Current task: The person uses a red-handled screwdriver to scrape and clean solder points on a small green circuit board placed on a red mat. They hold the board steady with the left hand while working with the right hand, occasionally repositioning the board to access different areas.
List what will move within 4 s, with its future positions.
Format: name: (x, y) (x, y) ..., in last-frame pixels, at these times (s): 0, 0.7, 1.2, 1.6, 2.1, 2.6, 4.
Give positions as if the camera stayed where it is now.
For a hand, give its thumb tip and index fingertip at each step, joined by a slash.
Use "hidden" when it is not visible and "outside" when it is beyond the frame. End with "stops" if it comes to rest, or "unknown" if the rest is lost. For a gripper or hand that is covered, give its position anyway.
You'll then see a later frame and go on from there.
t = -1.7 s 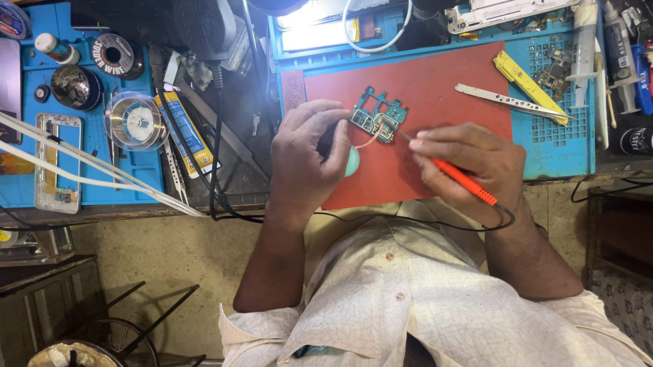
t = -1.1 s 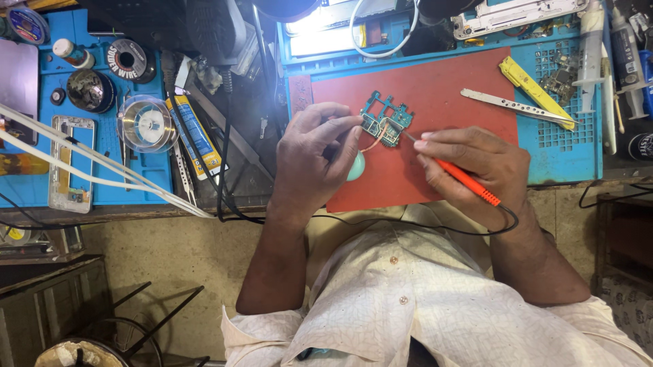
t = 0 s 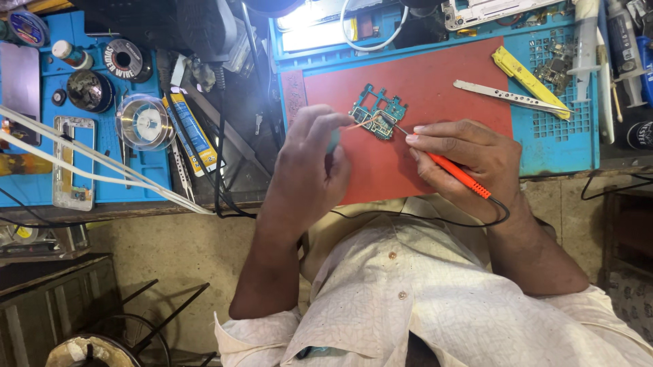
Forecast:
red-handled soldering iron: (447, 166) (453, 167) (447, 168) (446, 163) (445, 166) (445, 164) (457, 175)
left hand: (344, 151)/(349, 118) (353, 144)/(354, 115) (353, 143)/(354, 112) (354, 141)/(351, 101) (354, 143)/(358, 117) (353, 144)/(362, 123) (354, 143)/(362, 123)

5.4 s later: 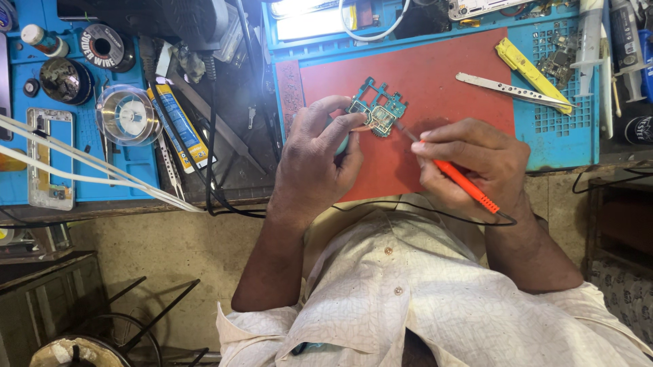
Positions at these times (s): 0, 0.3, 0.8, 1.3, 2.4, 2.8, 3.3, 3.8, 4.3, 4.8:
right hand: (426, 160)/(420, 148) (427, 158)/(421, 146) (427, 161)/(419, 149) (424, 156)/(418, 145) (421, 155)/(414, 139) (418, 152)/(412, 135) (416, 155)/(409, 137) (419, 152)/(412, 133) (422, 155)/(413, 137) (422, 156)/(413, 142)

